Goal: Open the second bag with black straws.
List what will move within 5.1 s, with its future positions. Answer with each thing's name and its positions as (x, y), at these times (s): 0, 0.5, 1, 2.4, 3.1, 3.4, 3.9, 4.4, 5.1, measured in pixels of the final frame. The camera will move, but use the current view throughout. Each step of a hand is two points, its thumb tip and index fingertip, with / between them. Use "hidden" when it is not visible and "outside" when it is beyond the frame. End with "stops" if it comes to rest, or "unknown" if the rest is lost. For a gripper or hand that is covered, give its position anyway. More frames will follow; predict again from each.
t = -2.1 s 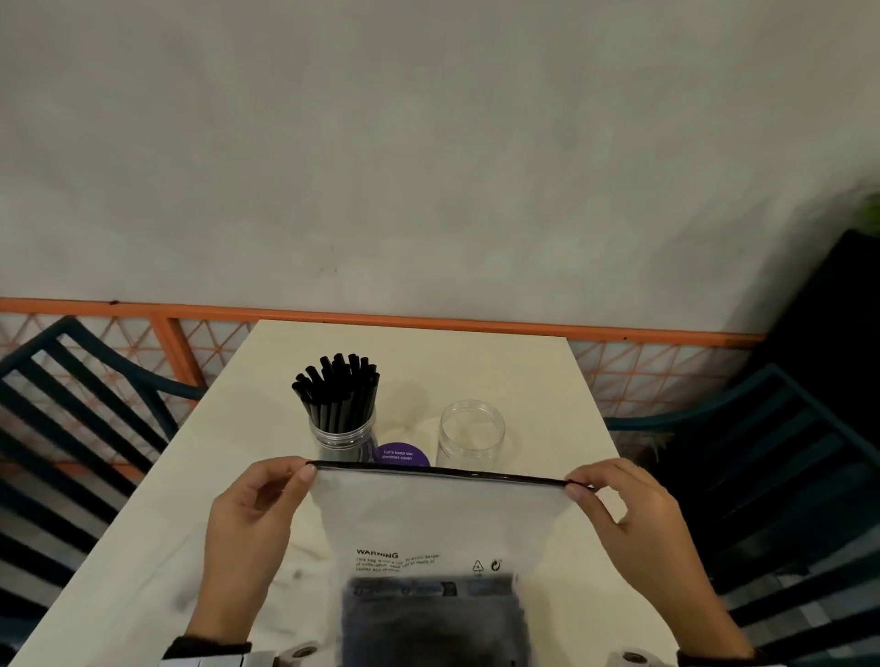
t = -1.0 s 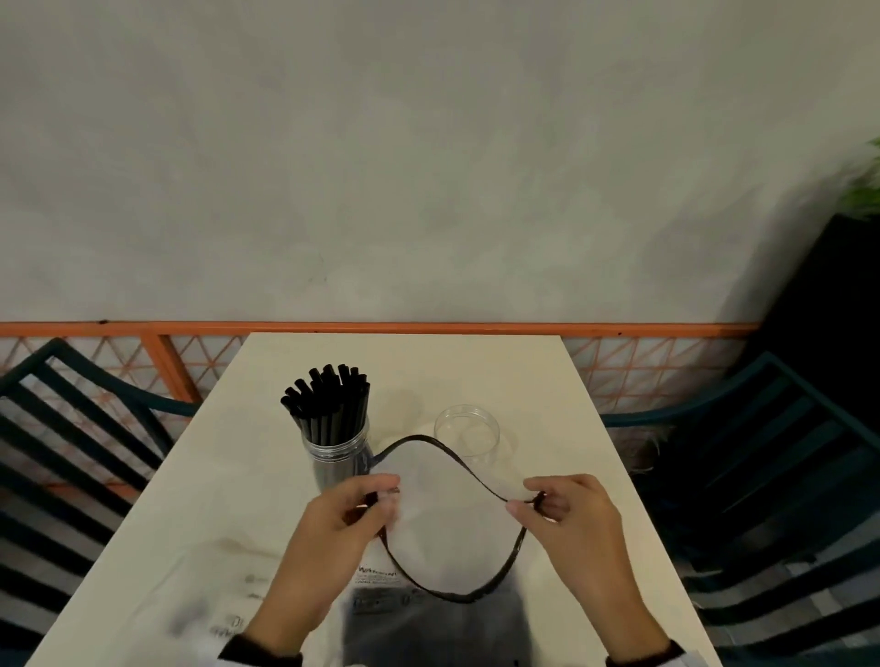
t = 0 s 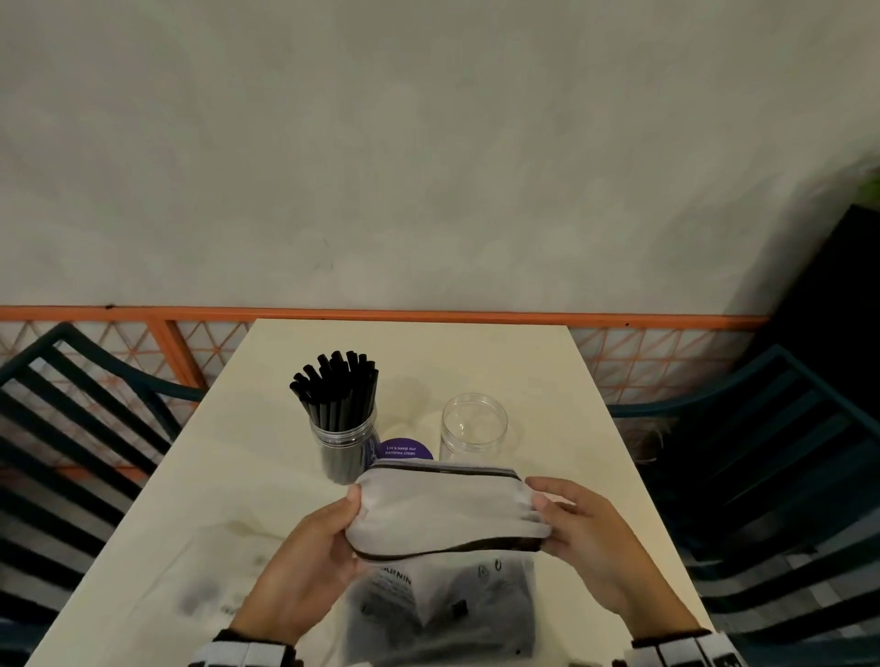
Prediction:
frosted plastic zip bag: (443, 553) (444, 558) (463, 551) (456, 571) (461, 556) (456, 564) (458, 580) (448, 579) (458, 581)
bundle of thin black straws: (440, 616) (440, 604) (456, 600) (457, 552) (450, 586) (454, 606) (460, 556) (427, 569) (459, 575)
left hand: (362, 489)/(400, 493) (396, 542)/(393, 502) (383, 551)/(374, 538) (392, 545)/(376, 579) (385, 534)/(373, 512) (395, 536)/(367, 509) (383, 546)/(392, 546) (370, 556)/(380, 557) (377, 548)/(370, 543)
right hand: (533, 497)/(521, 485) (540, 491)/(519, 485) (572, 470)/(568, 463) (536, 514)/(536, 538) (561, 502)/(530, 515) (543, 516)/(550, 503) (535, 537)/(527, 534) (514, 555)/(511, 551) (545, 558)/(543, 531)

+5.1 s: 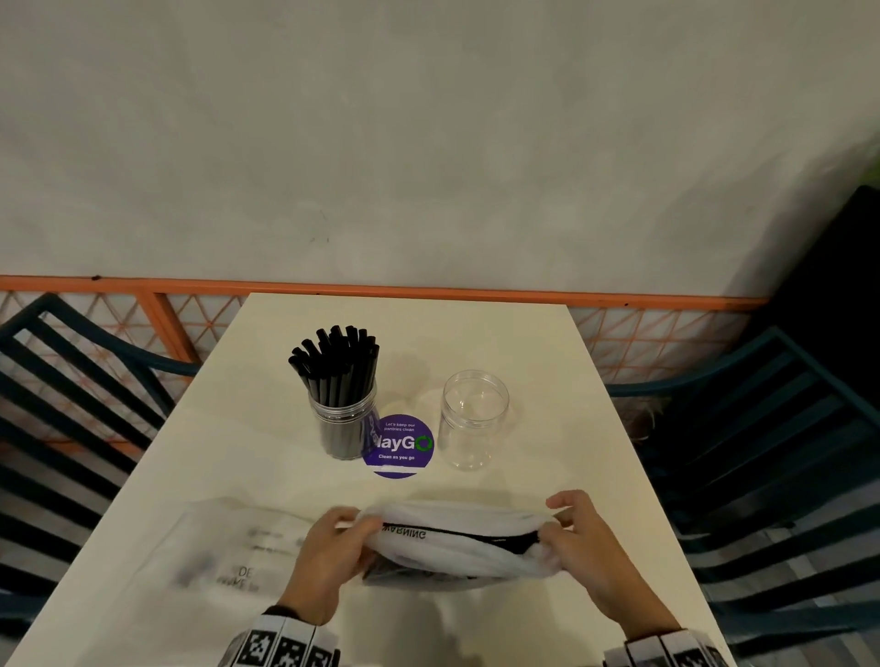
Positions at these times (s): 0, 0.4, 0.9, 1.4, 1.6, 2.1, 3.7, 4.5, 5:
frosted plastic zip bag: (459, 553) (459, 546) (475, 558) (450, 565) (457, 569) (467, 575) (465, 533) stops
bundle of thin black straws: (461, 547) (450, 563) (468, 555) (446, 559) (454, 554) (467, 559) (493, 530) (508, 522) (505, 523)
left hand: (379, 521)/(371, 516) (376, 539)/(364, 516) (389, 555)/(364, 530) (377, 535)/(358, 520) (371, 543)/(373, 508) (387, 557)/(416, 530) (400, 510)/(404, 511) (419, 495)/(418, 502) (420, 501)/(430, 490)
right hand: (546, 531)/(544, 505) (555, 534)/(559, 525) (588, 557)/(593, 551) (530, 557)/(515, 566) (520, 544)/(502, 537) (548, 550)/(534, 552) (481, 530)/(477, 484) (481, 528)/(483, 505) (478, 546)/(485, 485)

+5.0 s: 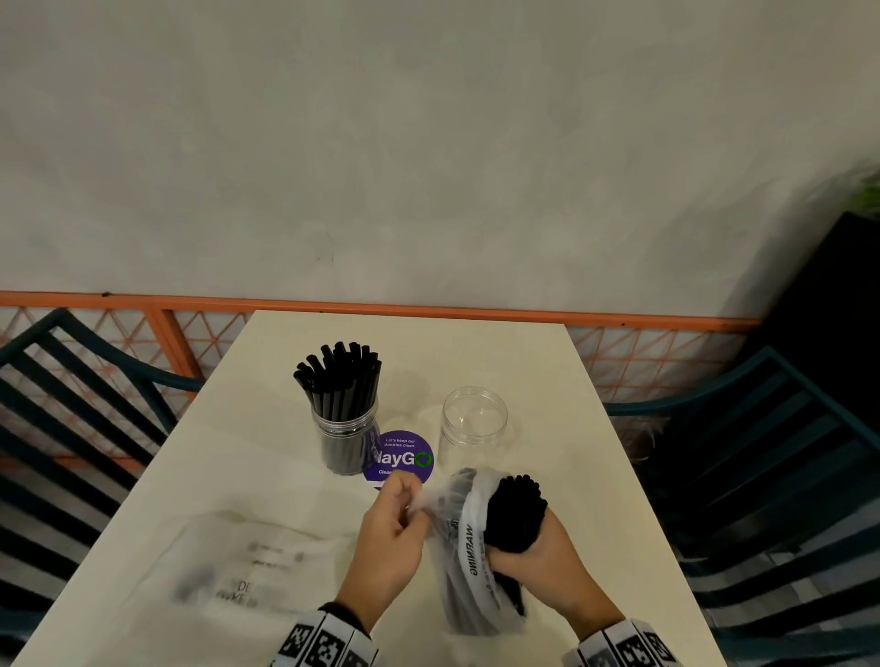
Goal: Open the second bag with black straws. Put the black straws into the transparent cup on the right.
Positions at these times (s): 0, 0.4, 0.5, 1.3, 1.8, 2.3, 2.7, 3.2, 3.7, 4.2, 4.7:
frosted plastic zip bag: (465, 547) (467, 549) (468, 549) (450, 559) (460, 572) (454, 587) (468, 558) (443, 524) (465, 527) (456, 532) (464, 538)
bundle of thin black straws: (503, 536) (512, 535) (512, 535) (494, 532) (479, 529) (454, 533) (459, 512) (434, 474) (443, 466) (442, 455) (444, 473)
left hand: (420, 514)/(430, 503) (445, 511)/(447, 508) (449, 508)/(454, 510) (423, 501)/(435, 503) (434, 554)/(424, 506) (399, 547)/(388, 518) (407, 524)/(390, 503) (409, 500)/(389, 498) (443, 524)/(432, 509) (453, 530)/(450, 512) (458, 559)/(476, 546)
right hand: (477, 558)/(484, 499) (482, 563)/(486, 505) (486, 564)/(485, 507) (467, 594)/(493, 496) (469, 606)/(478, 532) (498, 639)/(480, 523) (508, 549)/(495, 533) (466, 552)/(478, 524) (489, 525)/(501, 525) (479, 517)/(475, 519) (480, 536)/(477, 524)

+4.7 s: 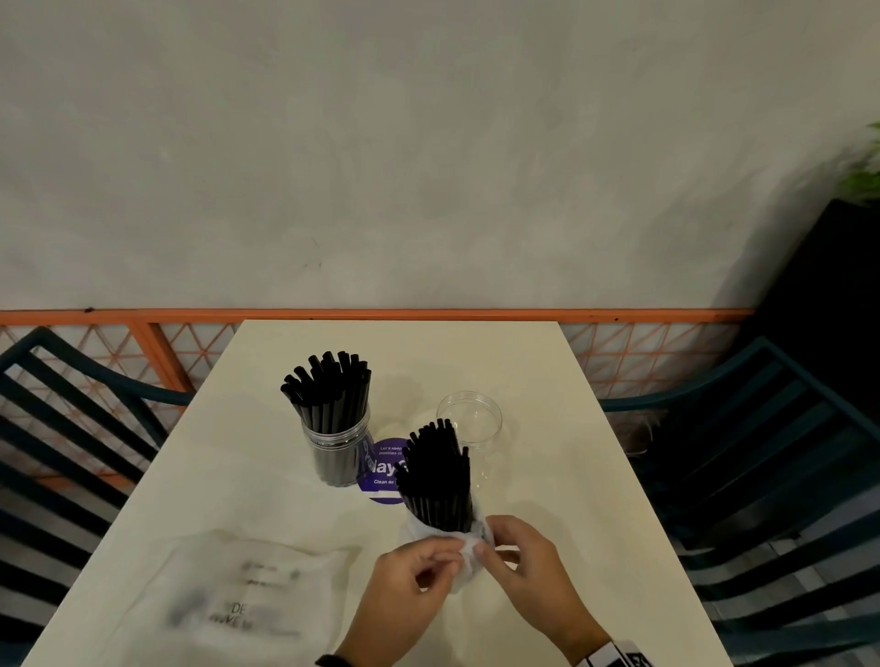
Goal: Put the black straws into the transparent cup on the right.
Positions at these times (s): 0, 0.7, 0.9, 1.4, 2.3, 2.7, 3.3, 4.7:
frosted plastic zip bag: (461, 550) (455, 558) (446, 557) (454, 565) (599, 415) (563, 357) (528, 325) (463, 315)
bundle of thin black straws: (439, 484) (463, 473) (454, 475) (464, 480) (542, 404) (513, 390) (494, 397) (486, 406)
left hand: (455, 572)/(472, 559) (485, 454)/(465, 416) (468, 451)/(454, 421) (487, 462)/(466, 454) (487, 388)/(443, 336) (517, 426)/(458, 368) (505, 420)/(461, 407) (448, 341)/(443, 338)
right hand: (477, 547)/(474, 534) (486, 540)/(469, 536) (458, 563)/(458, 546) (468, 558)/(463, 538) (592, 443)/(598, 393) (565, 393)/(553, 358) (528, 385)/(505, 356) (529, 350)/(523, 314)

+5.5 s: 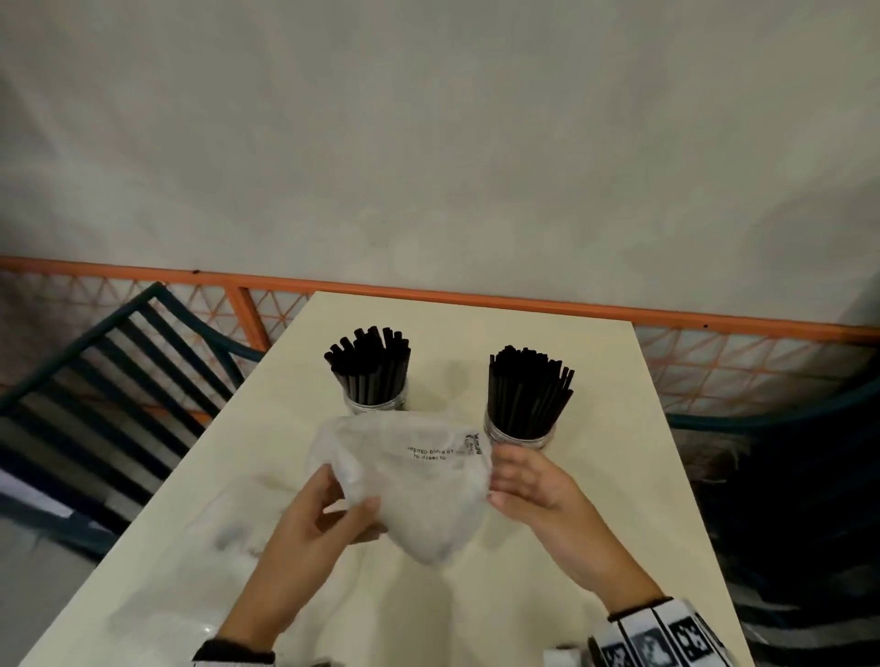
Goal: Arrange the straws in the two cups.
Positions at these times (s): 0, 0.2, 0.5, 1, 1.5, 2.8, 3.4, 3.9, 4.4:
frosted plastic zip bag: (413, 479) (416, 517) (395, 507) (292, 519) (259, 503) (249, 573) hidden hidden hidden
bundle of thin black straws: (525, 399) (525, 399) (525, 399) (525, 399) (525, 399) (525, 399) (525, 399) (514, 391) (499, 375)
left hand: (373, 500)/(377, 484) (383, 528)/(384, 534) (298, 530)/(268, 554) (187, 543)/(231, 526) (150, 535)/(138, 533) (223, 618)/(234, 604) (381, 511)/(391, 474) (523, 424)/(484, 365) (526, 402)/(491, 332)
right hand: (489, 497)/(486, 460) (467, 538)/(463, 515) (500, 513)/(506, 523) (386, 530)/(375, 517) (337, 543)/(340, 527) (243, 612)/(260, 593) (533, 497)/(540, 475) (495, 424)/(517, 375) (476, 412)/(508, 335)

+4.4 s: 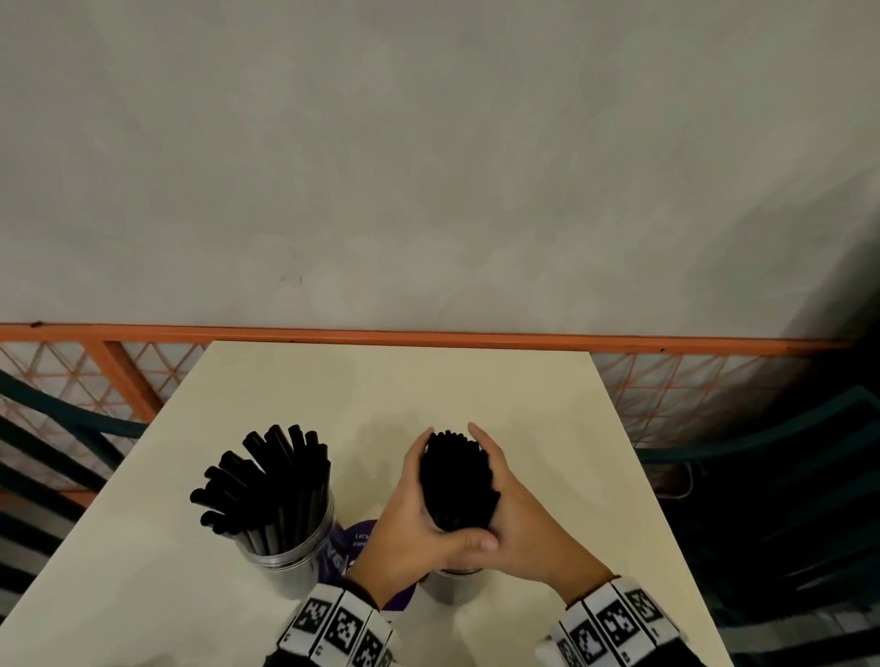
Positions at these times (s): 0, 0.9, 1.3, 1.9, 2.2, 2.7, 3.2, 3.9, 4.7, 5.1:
bundle of thin black straws: (458, 487) (462, 488) (459, 491) (463, 505) (463, 505) (463, 505) (463, 505) (463, 505) (455, 493) (469, 490)
left hand: (503, 544)/(443, 428) (503, 527)/(466, 448) (491, 520)/(461, 462) (336, 628)/(325, 601) (242, 593)/(220, 481) (268, 549)/(224, 427) (282, 525)/(249, 424) (397, 637)/(375, 570) (486, 537)/(448, 448) (504, 529)/(467, 451)
right hand: (432, 559)/(465, 423) (428, 514)/(442, 455) (431, 526)/(446, 457) outside/(414, 625) (270, 591)/(336, 481) (234, 544)/(312, 417) (222, 525)/(258, 432) (442, 610)/(455, 606) (425, 539)/(469, 450) (438, 516)/(449, 471)

